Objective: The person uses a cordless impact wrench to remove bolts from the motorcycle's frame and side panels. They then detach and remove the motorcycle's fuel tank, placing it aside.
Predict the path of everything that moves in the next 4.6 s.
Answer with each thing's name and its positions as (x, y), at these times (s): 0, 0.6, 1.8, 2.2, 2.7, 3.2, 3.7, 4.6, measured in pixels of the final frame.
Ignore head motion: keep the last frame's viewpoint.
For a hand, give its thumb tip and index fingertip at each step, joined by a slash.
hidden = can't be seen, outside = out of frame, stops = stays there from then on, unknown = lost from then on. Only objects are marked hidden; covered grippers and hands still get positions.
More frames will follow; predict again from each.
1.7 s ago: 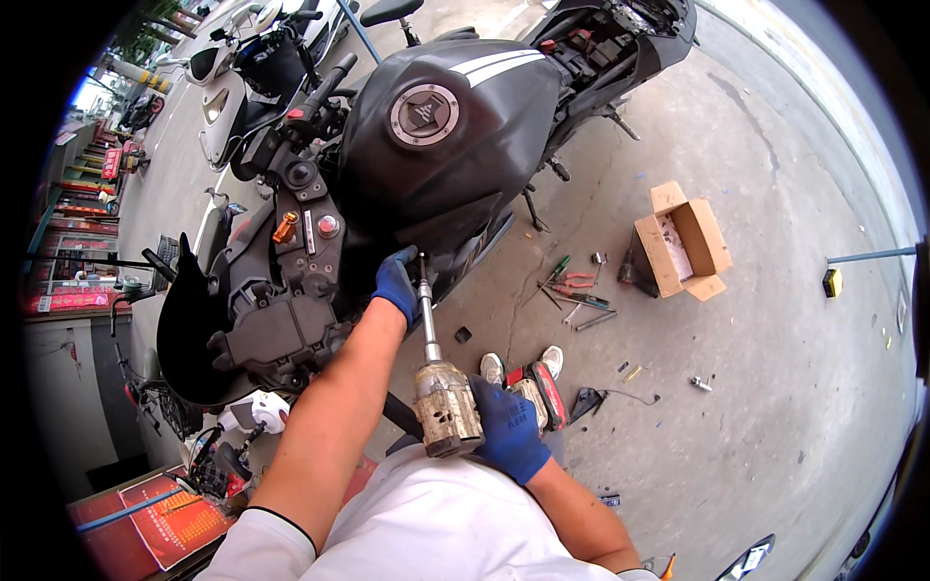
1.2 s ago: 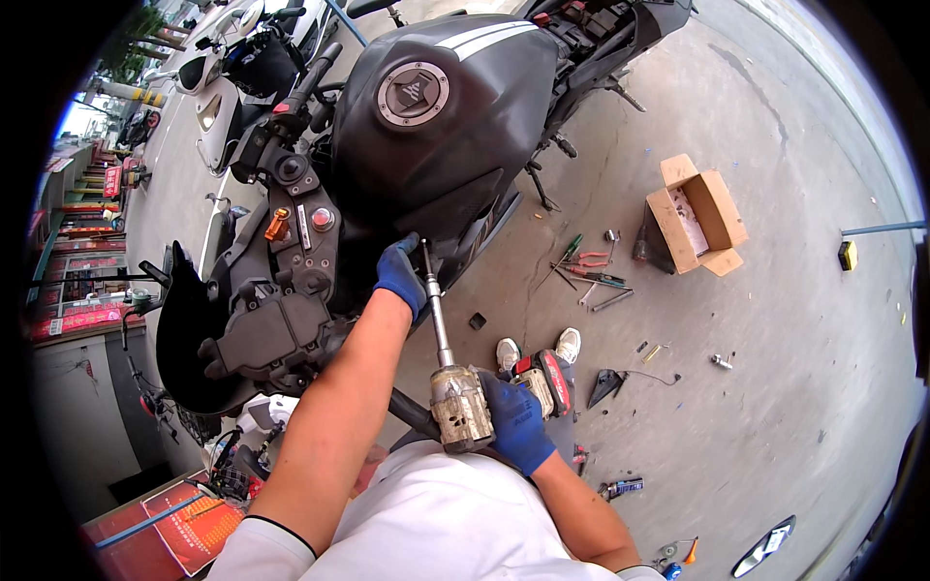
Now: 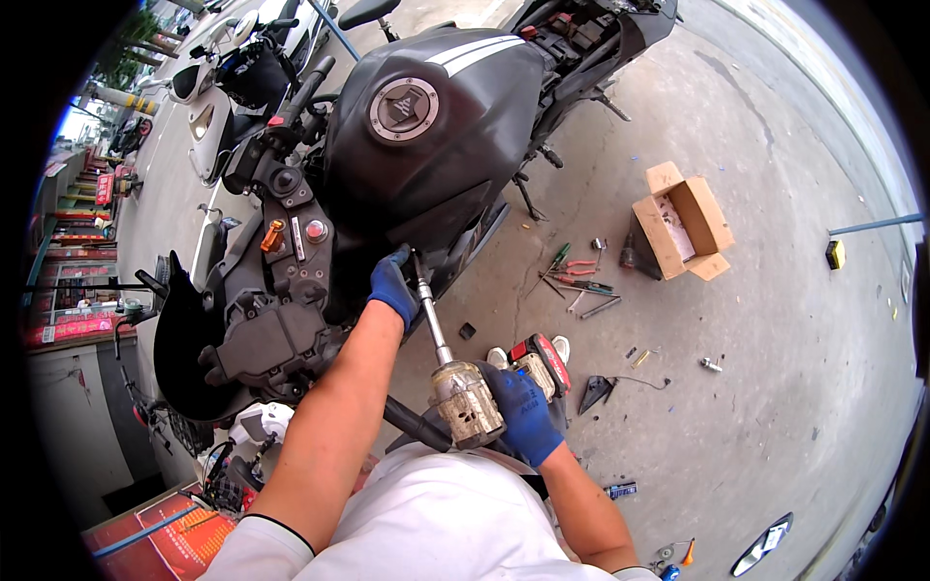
cordless impact wrench with long bit: (466, 402) (483, 399) (511, 407) (642, 446) (683, 408) (753, 368) (785, 324) (700, 252)
left hand: (402, 245)/(408, 247) (405, 246)/(412, 248) (459, 267)/(465, 277) (525, 225)/(544, 250) (398, 210)/(428, 238) (472, 244)/(479, 265) (567, 228)/(570, 232) (670, 478)/(676, 472)
right hand: (484, 405)/(481, 368) (502, 390)/(494, 365) (515, 408)/(512, 373) (648, 454)/(637, 432) (690, 409)/(687, 388) (757, 366)/(754, 349) (773, 338)/(775, 313) (719, 269)/(686, 258)

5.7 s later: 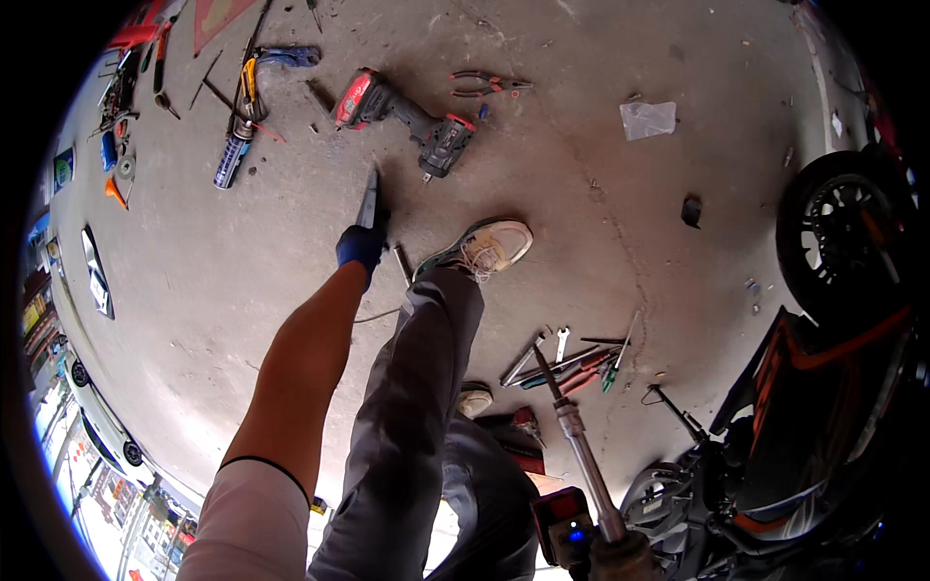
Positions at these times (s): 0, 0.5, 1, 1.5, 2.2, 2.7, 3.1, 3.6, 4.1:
cordless impact wrench with long bit: (618, 555) outside (630, 531) outside hidden hidden hidden hidden hidden
black triangular plastic side panel: (372, 203) (380, 379) (405, 326) (298, 450) hidden hidden hidden hidden hidden
left hand: (389, 231)/(381, 245) (311, 363)/(317, 364) (409, 335)/(401, 339) (288, 430)/(285, 439) unknown
right hand: (602, 527)/(616, 514) outside (588, 508)/(608, 508) outside unknown

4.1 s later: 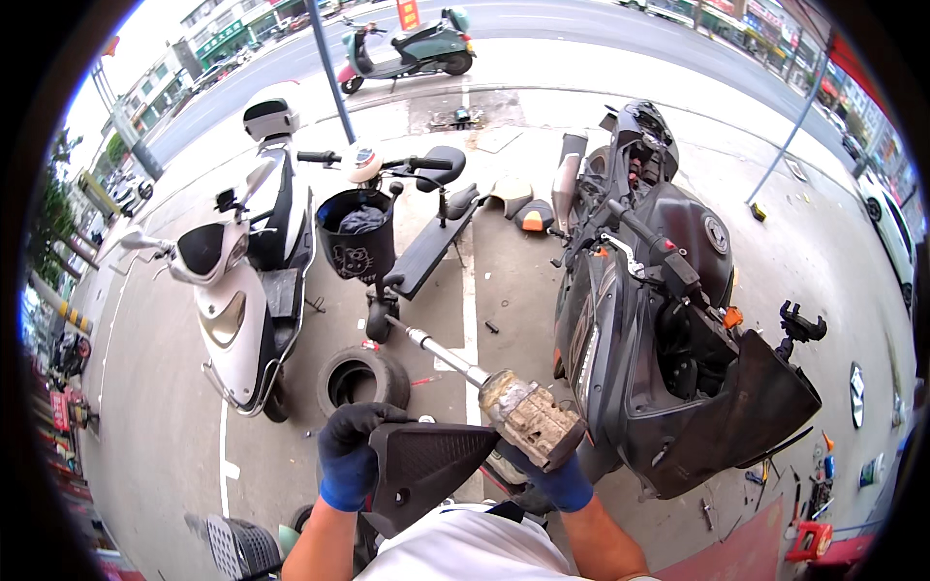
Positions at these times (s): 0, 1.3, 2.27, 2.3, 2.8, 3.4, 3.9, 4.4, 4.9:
cordless impact wrench with long bit: (530, 420) (637, 275) (553, 369) (564, 364) (676, 257) (698, 203) (692, 251) (702, 225) (702, 225)
black triangular plastic side panel: (421, 465) (584, 202) (590, 259) (590, 262) (625, 254) (639, 160) (644, 147) (713, 217) (667, 301)
motorcycle handlebar assembly: (705, 298) (705, 298) (737, 312) (738, 309) (739, 324) stops
left hand: (386, 433)/(376, 426) (609, 226)/(613, 239) (622, 293)/(603, 301) (626, 298)/(606, 306) (675, 279)/(667, 299) (657, 179)/(660, 194) (670, 165)/(664, 177) (744, 212)/(743, 224) (650, 252)/(651, 257)
right hand: (499, 450)/(501, 423) (609, 282)/(635, 302) (540, 366)/(566, 418) (545, 365)/(575, 419) (649, 326)/(688, 369) (693, 221)/(721, 217) (702, 269)/(718, 259) (686, 238)/(705, 253) (650, 288)/(656, 297)

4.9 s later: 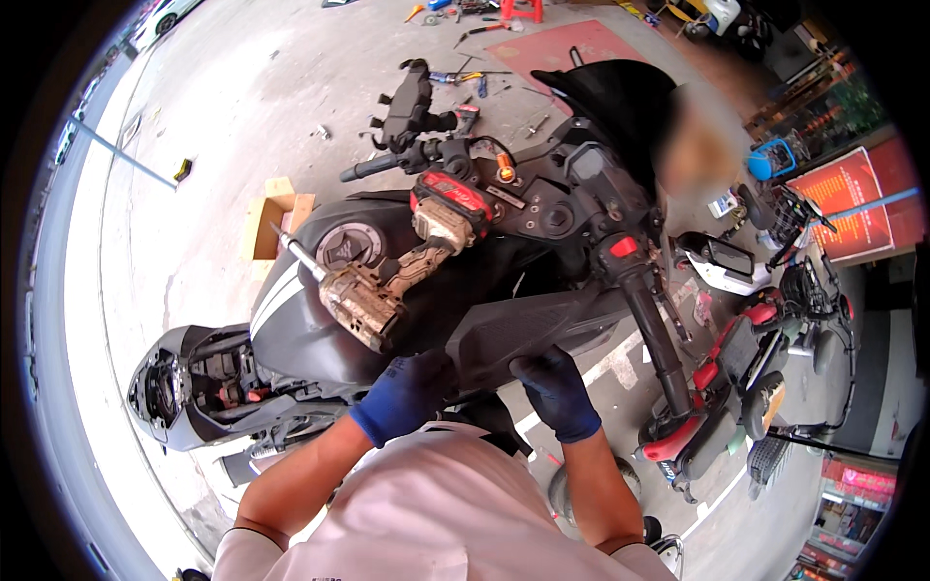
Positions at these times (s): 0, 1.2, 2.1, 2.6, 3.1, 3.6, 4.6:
black triangular plastic side panel: (523, 331) (477, 377) (456, 374) (450, 368) (488, 361) hidden hidden
left hand: (449, 381)/(453, 375) (422, 413)/(428, 395) (420, 421)/(414, 382) (454, 430)/(463, 400) (449, 421)/(446, 395) (470, 373)/(493, 365) (473, 369)/(491, 357)
right hand: (520, 365)/(511, 345) (516, 393)/(520, 363) (543, 329)/(535, 323) (488, 368)/(498, 343) (539, 342)/(538, 323) (536, 332)/(549, 314) (546, 317)/(560, 304)

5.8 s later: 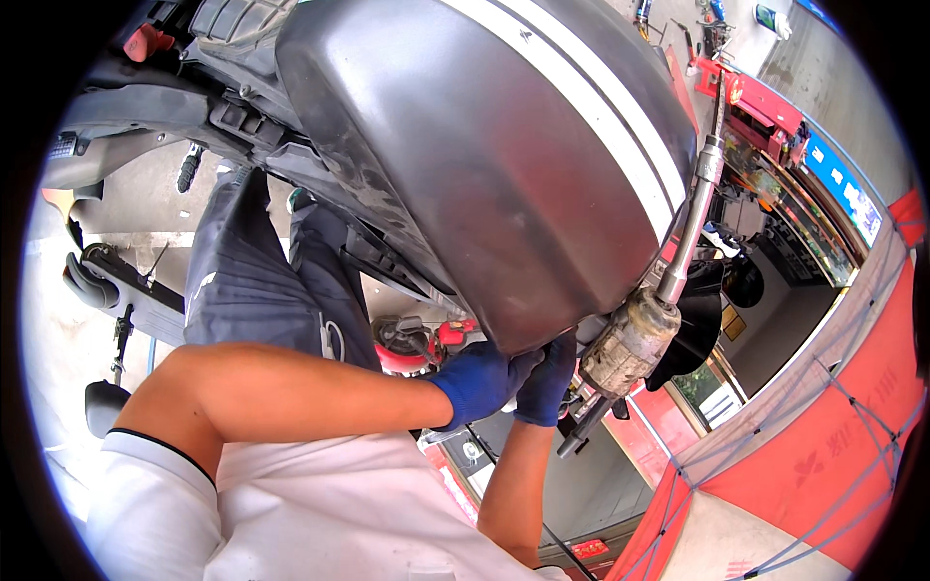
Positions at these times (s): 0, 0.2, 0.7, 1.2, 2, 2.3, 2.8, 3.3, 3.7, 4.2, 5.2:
black triangular plastic side panel: hidden hidden (467, 280) (441, 211) (455, 186) (455, 182) (461, 183) (466, 192) (471, 195) (466, 191) (449, 187)
left hand: (527, 366)/(529, 351) (523, 372)/(528, 344) (490, 357)/(475, 356) (490, 341)/(537, 317) (503, 314)/(536, 301) (509, 313)/(537, 303) (507, 310)/(534, 298) (508, 306)/(535, 294) (506, 313)/(533, 301) (508, 314)/(534, 303) (478, 325)/(519, 292)
right hand: (567, 330)/(558, 307) (554, 332)/(557, 311) (547, 314)/(544, 296) (510, 311)/(538, 301) (508, 301)/(539, 292) (507, 297)/(534, 291) (513, 304)/(529, 299) (515, 315)/(537, 311) (528, 315)/(540, 309) (520, 304)/(540, 301) (637, 328)/(673, 328)

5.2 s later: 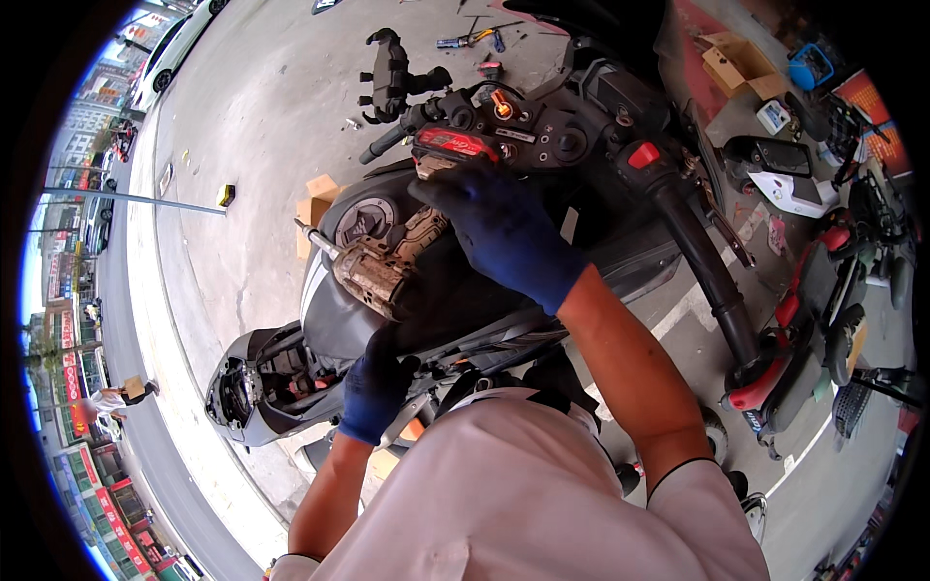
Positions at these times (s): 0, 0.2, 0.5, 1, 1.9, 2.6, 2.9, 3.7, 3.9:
cordless impact wrench with long bit: (378, 276) (385, 272) (331, 323) (723, 471) (705, 451) (723, 472) (718, 481) (685, 411) (682, 407)
black triangular plastic side panel: (458, 298) (489, 277) (489, 277) (489, 277) (489, 277) (498, 284) (494, 284) (498, 290) (501, 288)
left hand: (411, 357)/(398, 328) (379, 384)/(379, 357) (295, 384)/(305, 363) (393, 287)/(423, 272) (469, 305)/(485, 287) (512, 323)/(544, 252) (498, 322)/(533, 250) stops
right hand: (458, 214)/(423, 184) (437, 227)/(403, 212) (385, 306)/(358, 270) (682, 447)/(707, 425) (695, 446)/(710, 417) (683, 454)/(720, 432) (675, 463)/(715, 439) (664, 426)/(677, 390) (658, 425)/(674, 385)

